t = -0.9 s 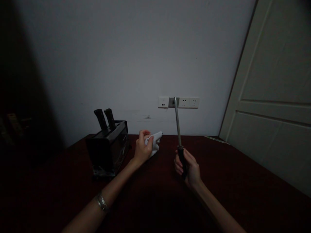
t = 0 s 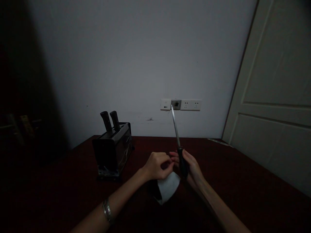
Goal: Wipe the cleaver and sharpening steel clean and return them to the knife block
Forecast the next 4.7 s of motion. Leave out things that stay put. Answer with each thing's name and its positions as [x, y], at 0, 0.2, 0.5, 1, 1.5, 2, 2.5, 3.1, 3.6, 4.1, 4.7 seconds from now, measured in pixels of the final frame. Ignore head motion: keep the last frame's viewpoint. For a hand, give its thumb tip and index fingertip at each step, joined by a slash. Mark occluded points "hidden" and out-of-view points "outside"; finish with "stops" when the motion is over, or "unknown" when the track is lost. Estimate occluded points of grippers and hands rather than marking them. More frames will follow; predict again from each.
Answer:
sharpening steel with black handle: [178, 142] [178, 142] [177, 144] [177, 137] [173, 122] [175, 129] [158, 143] [140, 100] [128, 84] [118, 84] [111, 93]
left hand: [172, 165]/[173, 166] [172, 170]/[178, 168] [177, 175]/[185, 175] [180, 165]/[193, 161] [173, 107]/[173, 98] [175, 97]/[182, 92] [148, 89]/[157, 77] [74, 121]/[79, 119] unknown
right hand: [180, 152]/[179, 152] [179, 152]/[178, 153] [179, 151]/[176, 155] [183, 141]/[175, 148] [192, 112]/[188, 114] [171, 109]/[166, 106] [155, 111]/[154, 111] [135, 73]/[142, 75] [122, 60]/[128, 59] [112, 62]/[117, 63] [104, 74]/[109, 75]

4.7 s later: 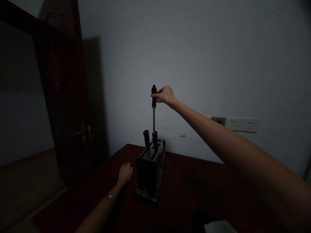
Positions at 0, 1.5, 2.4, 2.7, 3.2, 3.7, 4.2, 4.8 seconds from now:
sharpening steel with black handle: [154, 113] [152, 117] [151, 127] [150, 130] stops
left hand: [131, 166]/[130, 166] [131, 166]/[130, 166] [131, 166]/[130, 167] [131, 167]/[130, 167] [130, 165]/[131, 165] [144, 118]/[147, 116] [150, 126]/[153, 124] [151, 128]/[153, 125]
right hand: [151, 96]/[155, 97] [148, 101]/[152, 101] [148, 113]/[150, 114] [147, 118]/[151, 118] [148, 125]/[152, 123] [148, 129]/[151, 126] [149, 131]/[151, 128] [171, 117]/[174, 118]

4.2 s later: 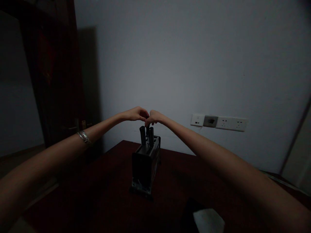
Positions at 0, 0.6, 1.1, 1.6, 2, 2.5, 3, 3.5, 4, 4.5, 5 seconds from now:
black and white cloth: [204, 217] [204, 217] [204, 217] [204, 217] [204, 217] [204, 217] [204, 217] [204, 227] [205, 216] [240, 204] outside
left hand: [147, 122]/[150, 120] [147, 124]/[149, 122] [147, 127]/[150, 119] [147, 129]/[151, 122] [147, 129]/[153, 122] [157, 105]/[161, 93] [198, 182]/[204, 184] [204, 217]/[204, 210] [207, 204]/[208, 201] [232, 192]/[238, 190] outside
right hand: [146, 127]/[148, 124] [167, 114]/[170, 115] [205, 129]/[207, 129] [231, 144]/[231, 145] [237, 159]/[236, 159] [242, 180]/[242, 177] [210, 208]/[205, 195] [212, 217]/[209, 206] [215, 216]/[213, 201] [238, 216]/[233, 207] outside

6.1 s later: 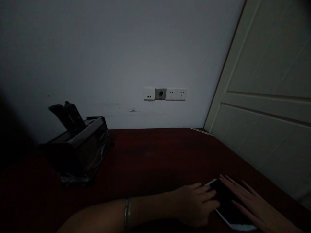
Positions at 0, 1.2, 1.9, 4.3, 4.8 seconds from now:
sharpening steel with black handle: [70, 111] [70, 111] [70, 111] hidden [211, 110]
left hand: [212, 220]/[219, 206] [61, 148]/[70, 143] [72, 145]/[77, 146] unknown
right hand: [234, 205]/[222, 181] [87, 142]/[98, 128] [85, 143]/[101, 130] unknown

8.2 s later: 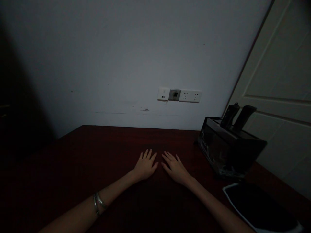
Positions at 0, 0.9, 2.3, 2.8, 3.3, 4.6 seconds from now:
black and white cloth: [260, 208] [260, 208] [260, 208] [253, 204] [239, 204] [73, 204]
left hand: [158, 164]/[156, 154] [158, 163]/[157, 154] [158, 163]/[156, 153] [156, 164]/[155, 155] [160, 170]/[160, 160] [55, 197]/[66, 178]

